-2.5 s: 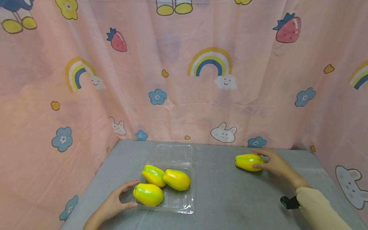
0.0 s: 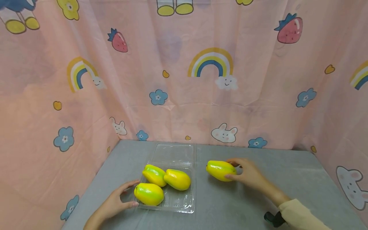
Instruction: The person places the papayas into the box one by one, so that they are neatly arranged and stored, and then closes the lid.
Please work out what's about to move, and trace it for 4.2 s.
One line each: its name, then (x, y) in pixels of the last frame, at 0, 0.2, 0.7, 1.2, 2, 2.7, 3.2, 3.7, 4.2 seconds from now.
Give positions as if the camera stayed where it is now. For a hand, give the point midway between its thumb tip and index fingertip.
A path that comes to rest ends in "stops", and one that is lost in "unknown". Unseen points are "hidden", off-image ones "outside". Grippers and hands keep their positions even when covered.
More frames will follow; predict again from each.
yellow-green papaya: (221, 171) (215, 174) (197, 179) (184, 183) (178, 189) (177, 193) stops
left hand: (145, 190) (146, 189) (148, 187) (148, 187) (149, 187) (149, 187) (148, 186) (147, 184) (141, 161)
right hand: (229, 168) (222, 171) (205, 177) (192, 181) (187, 186) (186, 192) (187, 193) (188, 189) (204, 156)

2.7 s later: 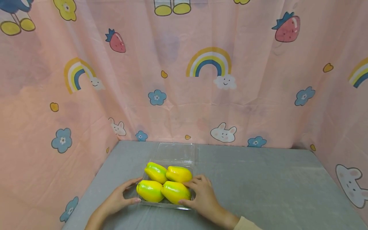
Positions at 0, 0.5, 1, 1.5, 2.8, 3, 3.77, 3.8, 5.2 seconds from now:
left hand: (148, 187) (148, 187) (146, 184) (140, 161) (157, 149) (157, 149) (157, 146) (157, 146) (149, 150)
right hand: (185, 192) (186, 193) (187, 189) (203, 156) (200, 151) (200, 150) (201, 148) (201, 148) (203, 151)

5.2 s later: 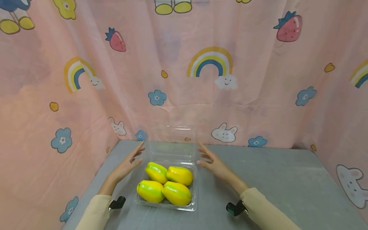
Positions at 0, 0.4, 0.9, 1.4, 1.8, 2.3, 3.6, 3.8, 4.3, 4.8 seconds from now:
clear plastic clamshell box: (168, 176) (168, 179) (167, 182) (166, 184) (167, 184) (168, 187) stops
left hand: (149, 150) (145, 158) (138, 165) (143, 175) (147, 180) (148, 186) stops
right hand: (203, 151) (203, 159) (204, 169) (200, 180) (197, 183) (198, 187) (198, 190) stops

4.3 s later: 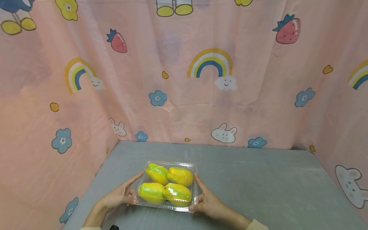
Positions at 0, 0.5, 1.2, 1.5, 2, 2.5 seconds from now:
yellow-green papaya: (178, 195) (178, 195) (179, 194) (182, 187) (188, 172) (188, 171)
clear plastic clamshell box: (167, 186) (167, 186) (168, 185) (172, 178) (178, 165) (178, 164)
left hand: (146, 185) (147, 185) (147, 185) (152, 180) (159, 169) (159, 168)
right hand: (197, 189) (197, 189) (198, 188) (201, 182) (205, 169) (206, 168)

